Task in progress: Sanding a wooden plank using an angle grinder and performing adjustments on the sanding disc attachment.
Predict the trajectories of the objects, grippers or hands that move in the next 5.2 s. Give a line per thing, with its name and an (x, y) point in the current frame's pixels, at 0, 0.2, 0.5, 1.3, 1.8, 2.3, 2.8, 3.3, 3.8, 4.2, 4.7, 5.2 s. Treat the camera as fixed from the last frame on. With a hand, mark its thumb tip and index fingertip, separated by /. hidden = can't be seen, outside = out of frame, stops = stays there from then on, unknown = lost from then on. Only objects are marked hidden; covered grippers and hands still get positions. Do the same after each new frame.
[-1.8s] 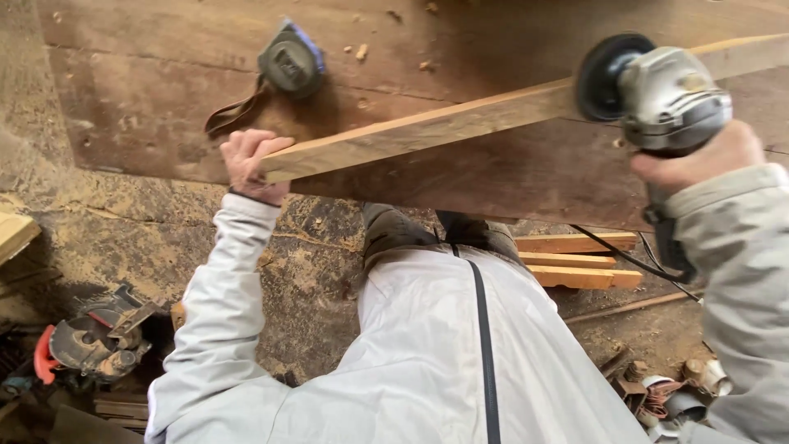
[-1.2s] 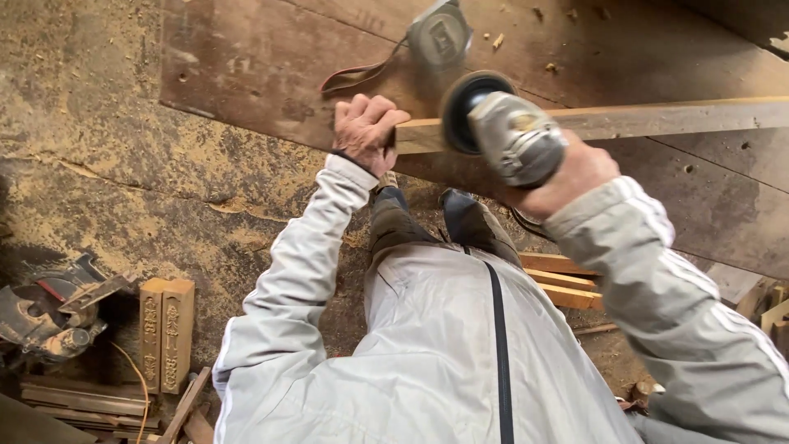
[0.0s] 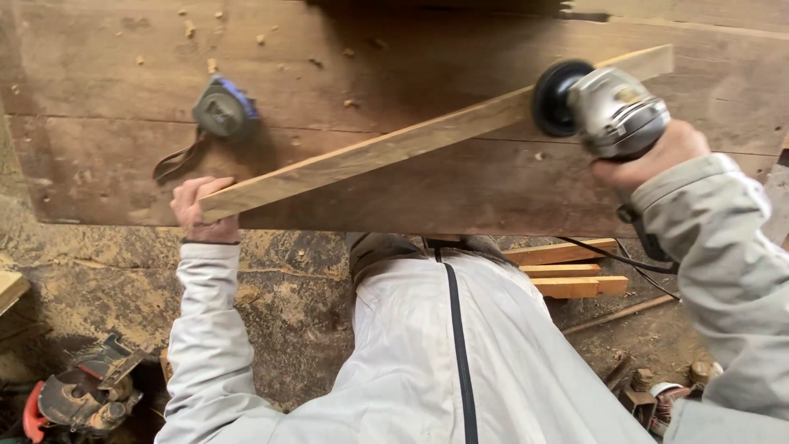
long wooden plank: (438, 132) (433, 132) (463, 124) (474, 131) (480, 136) (476, 153) (467, 168) (454, 170) (446, 167) (450, 165) stops
silver angle grinder with sanding disc: (623, 130) (716, 109) (749, 154) (694, 282) (690, 279) (657, 276) (468, 248) (507, 195) (297, 211) (323, 224) (560, 194) (704, 183)
left hand: (236, 184)/(230, 180) (239, 200)/(213, 185) (363, 214)/(343, 191) (437, 189)/(438, 112) (440, 163)/(440, 125) (440, 179)/(441, 148) (264, 230)/(232, 187) (277, 209)/(260, 188) (274, 206)/(253, 186) (275, 206)/(258, 184) (277, 205)/(262, 185) (273, 199)/(261, 182)
right hand: (589, 163)/(614, 149) (678, 131)/(706, 126) (708, 165)/(722, 159) (666, 278)/(668, 282) (654, 277)/(664, 280) (620, 283)/(639, 278) (444, 281)/(477, 243) (472, 231)/(514, 212) (282, 265)/(331, 220) (327, 273)/(362, 235) (526, 224)/(562, 214) (671, 197)/(709, 205)

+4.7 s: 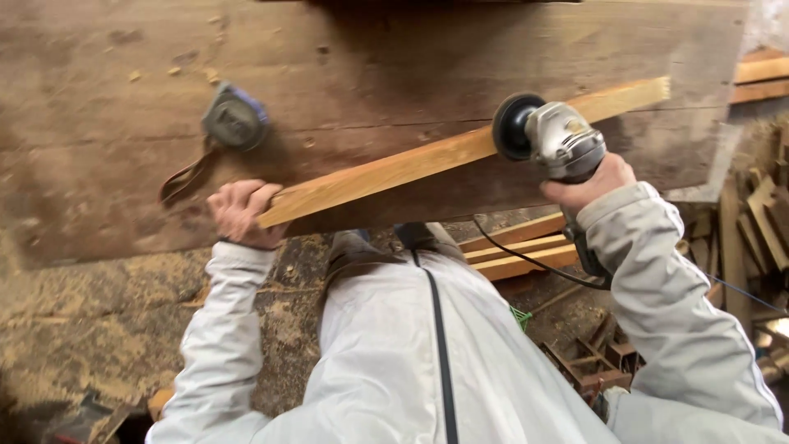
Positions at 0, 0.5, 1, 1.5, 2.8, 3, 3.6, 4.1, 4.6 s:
long wooden plank: (462, 149) (455, 154) (453, 153) (440, 155) (480, 140) (474, 138) stops
silver angle grinder with sanding disc: (570, 158) (682, 134) (676, 135) (602, 148) (581, 165) (660, 149) (703, 150) (768, 182) (716, 196)
left hand: (298, 208)/(281, 190) (294, 203)/(280, 187) (291, 201)/(280, 187) (284, 201)/(275, 189) (281, 211)/(272, 191) (264, 220)/(258, 184) (641, 255)/(667, 215) (665, 249)/(715, 228) (615, 256)/(619, 234)
right hand: (543, 190)/(572, 177) (658, 150)/(688, 152) (651, 151)/(680, 151) (576, 164)/(594, 127) (554, 193)/(597, 187) (635, 161)/(662, 158) (730, 172)/(690, 150) (779, 183)/(753, 157) (755, 226)/(736, 196)

